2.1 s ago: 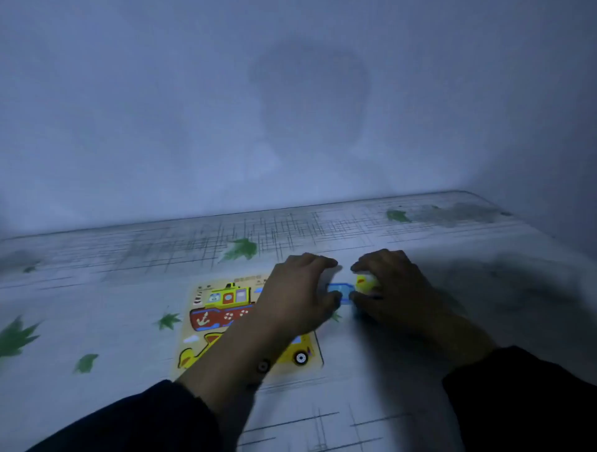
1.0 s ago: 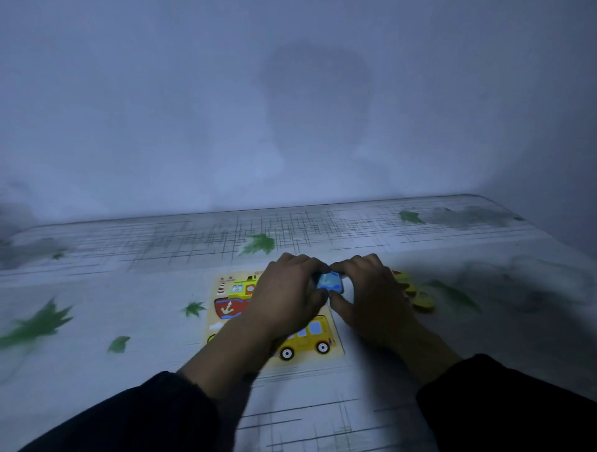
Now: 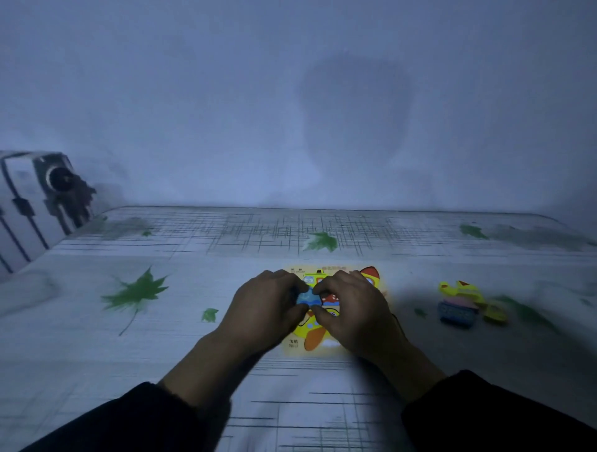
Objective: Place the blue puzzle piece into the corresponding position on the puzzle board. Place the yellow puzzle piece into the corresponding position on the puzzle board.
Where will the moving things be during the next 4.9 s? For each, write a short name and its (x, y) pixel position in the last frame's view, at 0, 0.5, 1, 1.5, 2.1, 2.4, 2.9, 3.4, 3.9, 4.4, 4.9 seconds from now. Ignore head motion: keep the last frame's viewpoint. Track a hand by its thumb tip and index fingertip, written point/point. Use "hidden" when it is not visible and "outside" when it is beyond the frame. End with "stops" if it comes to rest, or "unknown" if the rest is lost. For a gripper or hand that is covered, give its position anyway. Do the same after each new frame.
yellow airplane body puzzle piece: (462, 292) (462, 292) (462, 292) (462, 292) (462, 292) (462, 292) (468, 290) (446, 282) (373, 296) (323, 317) (315, 323)
left hand: (309, 302)/(308, 283) (303, 298)/(305, 283) (303, 299)/(305, 284) (310, 299)/(303, 296) (401, 304)/(401, 287) (447, 299)/(449, 278) (447, 290)/(451, 282) (428, 292)/(430, 270) (354, 302)/(358, 282) (305, 321)/(311, 301) (304, 332)/(301, 308)
right hand: (313, 306)/(318, 294) (313, 304)/(314, 289) (314, 304)/(313, 288) (318, 306)/(317, 304) (434, 300)/(431, 289) (485, 298)/(484, 281) (485, 297)/(481, 284) (462, 300)/(458, 280) (392, 314)/(388, 293) (345, 331)/(339, 309) (335, 335)/(331, 316)

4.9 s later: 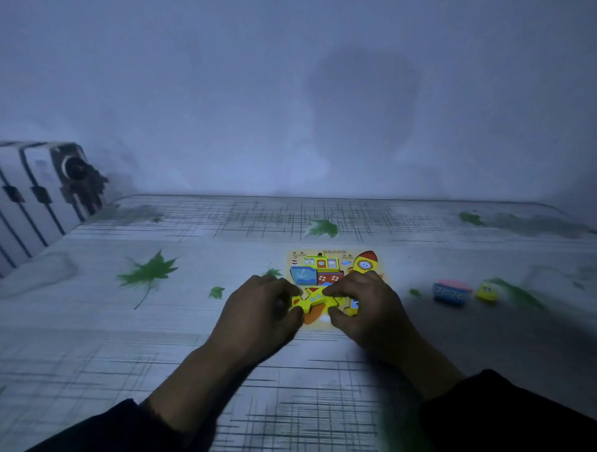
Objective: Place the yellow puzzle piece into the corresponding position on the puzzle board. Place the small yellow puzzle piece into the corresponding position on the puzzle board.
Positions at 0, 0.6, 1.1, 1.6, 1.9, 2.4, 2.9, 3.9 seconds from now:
small yellow airplane nose puzzle piece: (487, 294) (487, 294) (487, 294) (487, 294) (487, 294) (487, 294) (489, 293) (364, 291)
left hand: (303, 307)/(301, 286) (300, 303)/(301, 285) (306, 309)/(300, 287) (307, 311)/(303, 288) (340, 308)/(339, 284) (455, 302)/(450, 281) (494, 303)/(484, 287) (343, 303)/(349, 280)
right hand: (332, 310)/(329, 293) (329, 309)/(327, 293) (329, 307)/(323, 293) (336, 307)/(331, 289) (367, 301)/(364, 285) (490, 299)/(489, 282) (488, 303)/(490, 283) (362, 307)/(365, 288)

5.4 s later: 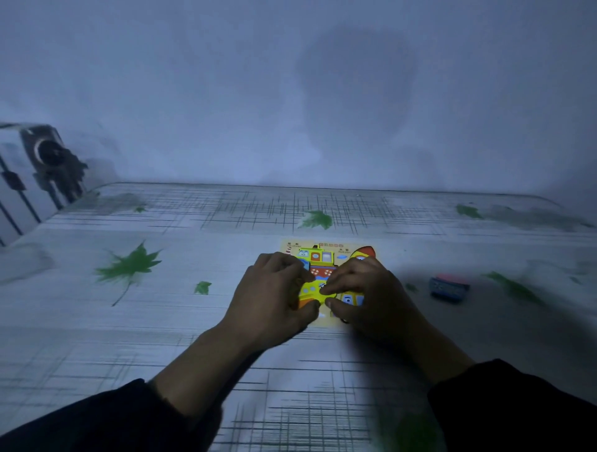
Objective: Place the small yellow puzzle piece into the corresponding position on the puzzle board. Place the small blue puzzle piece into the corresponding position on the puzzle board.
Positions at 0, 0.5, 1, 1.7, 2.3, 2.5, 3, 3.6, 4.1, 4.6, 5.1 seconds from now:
blue puzzle piece with two portholes: (449, 291) (449, 291) (449, 291) (448, 290) (447, 290) (445, 290) (394, 276) (314, 268) (319, 270) stops
left hand: (317, 304)/(312, 273) (318, 305)/(312, 273) (326, 308)/(318, 274) (388, 300)/(381, 275) (449, 300)/(444, 273) (445, 298)/(442, 273) (393, 283)/(392, 265) (314, 273)/(306, 258) (319, 274)/(311, 258) (317, 276)/(311, 258) (316, 270)/(312, 260)
right hand: (327, 304)/(323, 293) (339, 297)/(331, 285) (351, 302)/(342, 286) (412, 288)/(408, 279) (453, 305)/(472, 292) (451, 305)/(471, 293) (405, 290)/(415, 278) (326, 279)/(332, 268) stops

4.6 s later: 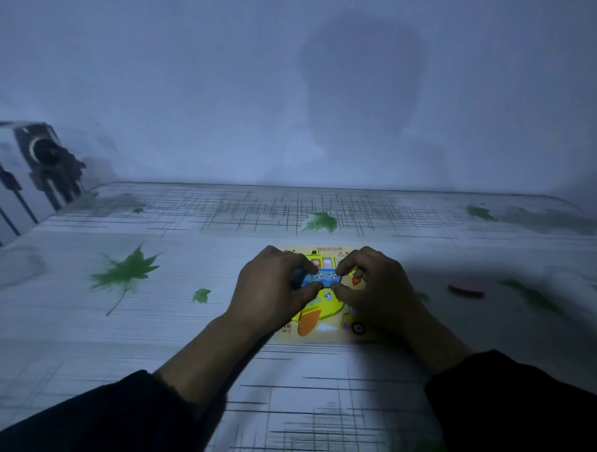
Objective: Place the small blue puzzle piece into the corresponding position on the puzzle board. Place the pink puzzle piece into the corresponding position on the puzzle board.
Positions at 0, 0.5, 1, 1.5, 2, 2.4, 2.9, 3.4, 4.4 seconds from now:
pink wing puzzle piece: (466, 291) (466, 291) (466, 291) (466, 291) (466, 291) (466, 291) (466, 291) (471, 284) (324, 308)
left hand: (322, 284)/(315, 265) (321, 277)/(317, 266) (317, 279)/(316, 276) (317, 279)/(315, 277) (321, 274)/(316, 274) (377, 283)/(372, 278) (471, 301)/(467, 275) (472, 290)/(471, 277) (324, 321)/(328, 298)
right hand: (337, 289)/(340, 275) (334, 286)/(339, 275) (334, 286)/(338, 276) (333, 287)/(339, 276) (340, 279)/(348, 275) (407, 281)/(411, 276) (482, 297)/(481, 277) (476, 288)/(475, 280) (339, 313)/(333, 299)

